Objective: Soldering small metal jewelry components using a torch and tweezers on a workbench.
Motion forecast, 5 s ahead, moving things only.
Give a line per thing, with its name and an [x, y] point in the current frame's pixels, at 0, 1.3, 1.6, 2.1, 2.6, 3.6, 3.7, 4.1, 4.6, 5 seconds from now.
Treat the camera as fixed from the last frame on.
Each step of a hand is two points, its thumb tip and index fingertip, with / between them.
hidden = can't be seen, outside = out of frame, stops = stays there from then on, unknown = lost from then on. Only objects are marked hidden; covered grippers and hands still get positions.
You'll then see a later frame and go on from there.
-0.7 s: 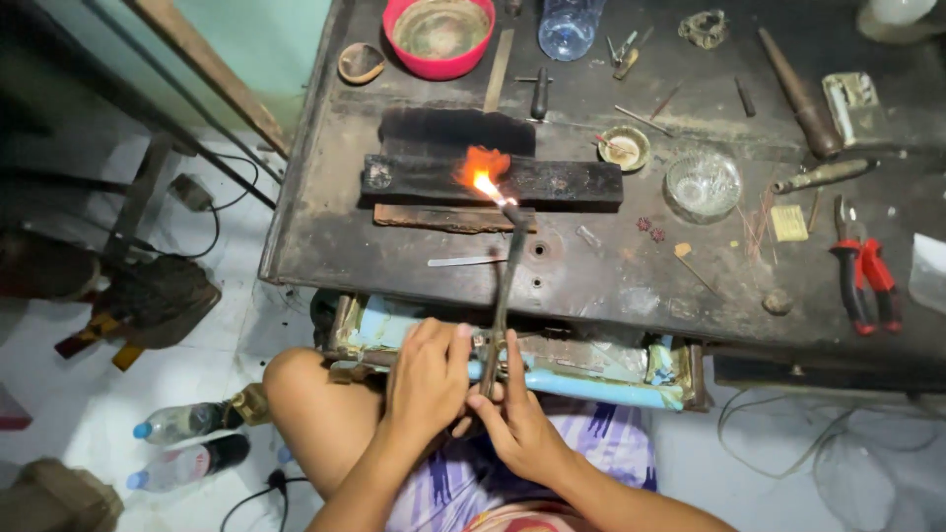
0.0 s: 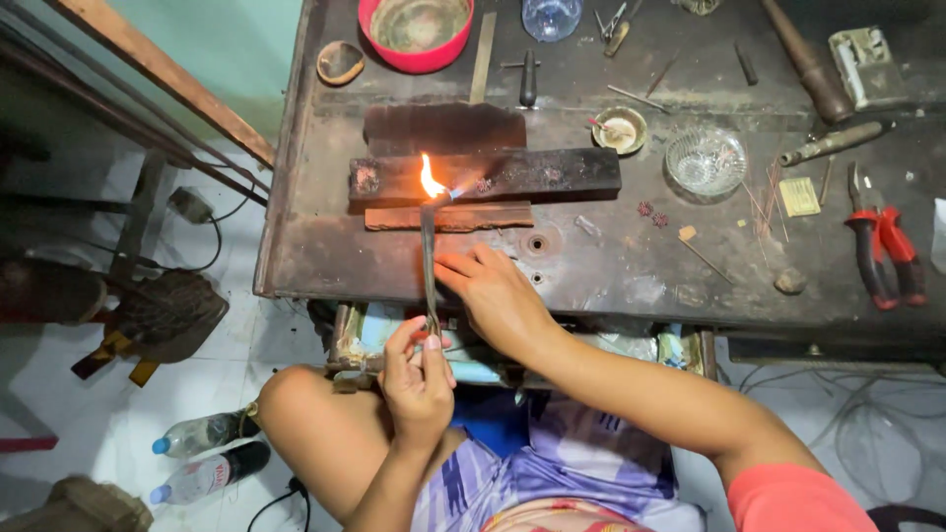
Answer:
metal soldering torch with bent nozzle: [430, 288] [447, 277] stops
steel tweezers: hidden [586, 239] [556, 156] [537, 187] [533, 190] [521, 201] stops
right hand: [472, 298]/[432, 269] [595, 266]/[609, 231] [569, 186]/[571, 186] [554, 209]/[563, 221] [549, 208]/[549, 209] [534, 212]/[541, 217] stops

